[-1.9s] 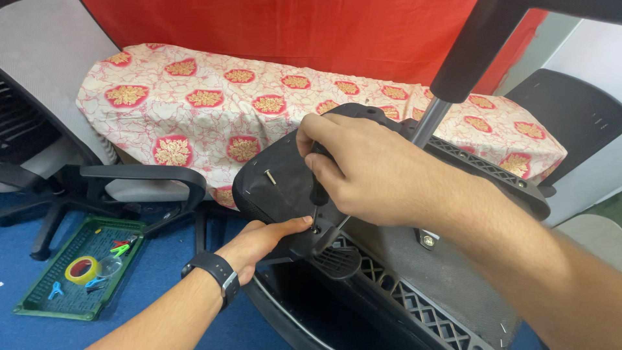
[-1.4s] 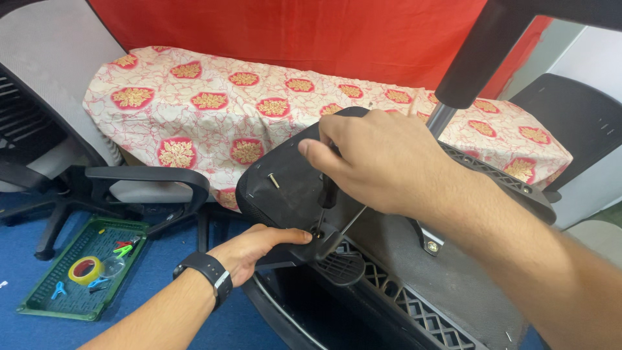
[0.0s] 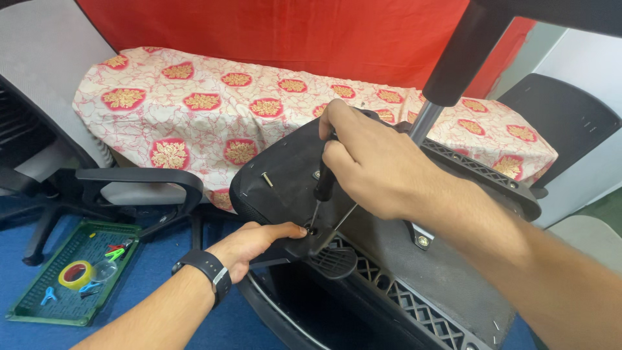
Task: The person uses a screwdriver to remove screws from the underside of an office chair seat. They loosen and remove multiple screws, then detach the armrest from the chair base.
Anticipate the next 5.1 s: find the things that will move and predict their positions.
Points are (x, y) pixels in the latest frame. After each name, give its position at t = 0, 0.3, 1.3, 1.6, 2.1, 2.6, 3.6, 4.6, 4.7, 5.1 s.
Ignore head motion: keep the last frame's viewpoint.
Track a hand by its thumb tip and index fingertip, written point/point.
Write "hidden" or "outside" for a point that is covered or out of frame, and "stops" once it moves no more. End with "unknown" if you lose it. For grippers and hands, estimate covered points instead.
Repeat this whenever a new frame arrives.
right hand: (325, 141)/(325, 132) (313, 157)/(336, 157) (330, 155)/(328, 144) (327, 135)/(341, 156) (322, 126)/(311, 131) (334, 120)/(310, 133) (328, 132)/(334, 142) (334, 131)/(338, 135) (336, 125)/(336, 129) (333, 127)/(336, 138)

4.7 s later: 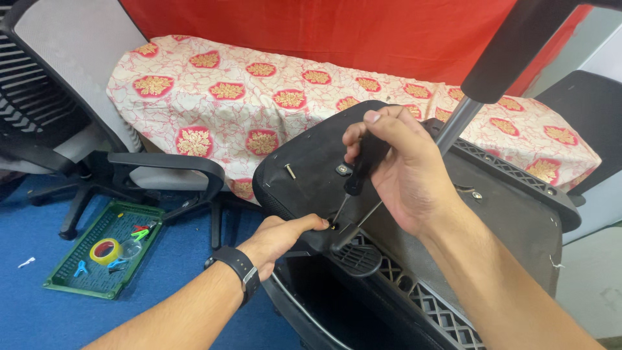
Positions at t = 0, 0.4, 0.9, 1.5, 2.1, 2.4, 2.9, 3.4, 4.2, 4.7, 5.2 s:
black-handled screwdriver: (360, 174) (354, 173) (352, 169) (353, 168) (343, 171) (342, 166) (347, 168) (351, 174) (359, 170) (354, 168) (359, 170)
right hand: (374, 115)/(373, 120) (371, 117)/(374, 129) (379, 117)/(351, 123) (368, 116)/(370, 119) (351, 124)/(350, 129) (367, 110)/(323, 124) (360, 105)/(348, 104) (367, 113)/(368, 119) (377, 108)/(364, 113) (353, 121)/(361, 110) (352, 128)/(361, 124)

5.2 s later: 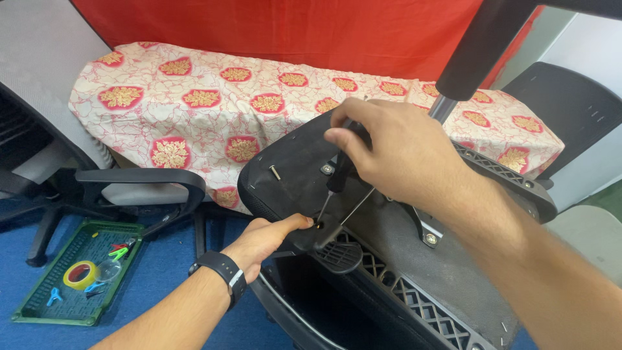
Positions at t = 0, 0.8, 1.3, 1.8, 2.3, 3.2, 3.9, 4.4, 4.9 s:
black-handled screwdriver: (340, 174) (339, 179) (334, 180) (334, 180) (338, 177) (334, 180) (356, 171) (404, 168) (440, 187)
left hand: (311, 221)/(306, 231) (306, 231)/(279, 250) (303, 265)/(283, 228) (315, 265)/(283, 225) (316, 267)/(283, 230) (316, 267)/(284, 231) (317, 266)/(283, 233) (298, 228)/(287, 212) (312, 219)/(308, 221)
right hand: (330, 133)/(340, 128) (343, 143)/(355, 143) (338, 148)/(339, 141) (323, 156)/(348, 142) (337, 155)/(344, 140) (326, 152)/(336, 132) (358, 141)/(371, 134) (417, 142)/(429, 145) (458, 165)/(464, 166)

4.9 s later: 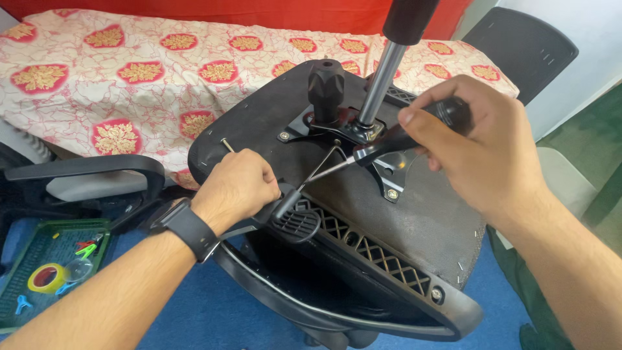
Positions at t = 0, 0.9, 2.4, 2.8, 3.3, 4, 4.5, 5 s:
black-handled screwdriver: (391, 143) (374, 193) (355, 198) (355, 182) (352, 185) (357, 185) (360, 184) (376, 189)
left hand: (273, 192)/(269, 195) (279, 194)/(267, 191) (266, 191)/(273, 193) (270, 191)/(275, 193) (274, 198)/(273, 193) (277, 205)/(270, 204) (277, 198)/(271, 195) (278, 192)/(268, 184)
right hand: (406, 118)/(413, 118) (392, 182)/(395, 177) (366, 212)/(365, 186) (367, 171)/(374, 179) (366, 171)/(380, 192) (372, 190)/(378, 180) (381, 180)/(384, 175) (404, 186)/(401, 185)

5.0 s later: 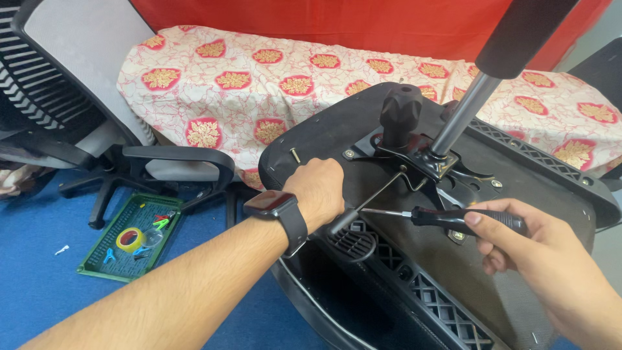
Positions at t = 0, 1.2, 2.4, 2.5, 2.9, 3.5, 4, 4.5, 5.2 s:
black-handled screwdriver: (442, 218) (482, 207) (481, 212) (449, 203) (392, 168) (444, 237) (426, 239) (417, 242) (401, 238)
silver screw: hidden hidden (338, 175) (344, 172) (347, 154) (400, 239) hidden hidden hidden
black plastic armrest: (404, 272) (404, 272) (404, 272) (404, 272) (404, 272) (416, 275) (409, 276) (403, 278) (403, 286)
left hand: (338, 203)/(328, 194) (340, 206)/(330, 193) (336, 168)/(337, 178) (339, 166)/(342, 178) (348, 159)/(354, 175) (328, 247)/(328, 209) (326, 271)/(335, 210) (318, 269)/(329, 208) (333, 253)/(334, 210)
right hand: (477, 220)/(473, 219) (516, 194)/(509, 188) (432, 171)/(435, 172) (392, 174)/(396, 167) (352, 168)/(357, 165) (402, 231)/(408, 235) (386, 239)/(397, 248) (375, 242)/(383, 249) (386, 255)/(392, 251)

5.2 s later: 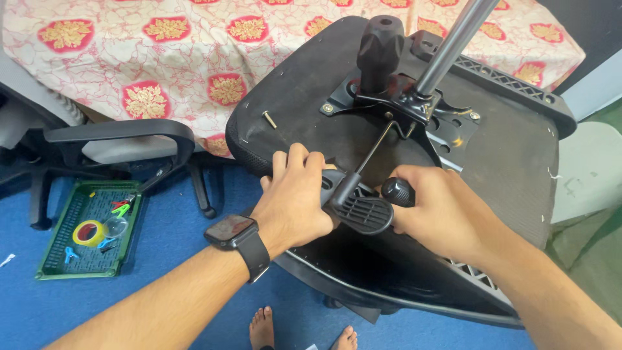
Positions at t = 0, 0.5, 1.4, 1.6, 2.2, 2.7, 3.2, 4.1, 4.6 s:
black-handled screwdriver: (400, 193) (527, 236) (578, 193) outside outside outside outside outside outside
black plastic armrest: (408, 243) (409, 235) (448, 260) (439, 233) (422, 237) (423, 231) (437, 238) (454, 249) (458, 249)
left hand: (327, 217)/(323, 171) (332, 223)/(322, 171) (471, 236)/(460, 221) (485, 286)/(498, 235) (508, 321)/(496, 261) (506, 301)/(494, 249) (502, 301)/(493, 247) (504, 306)/(495, 250) (519, 312)/(491, 249)
right hand: (387, 213)/(391, 207) (472, 197)/(469, 198) (533, 195)/(549, 175) outside outside outside outside outside outside

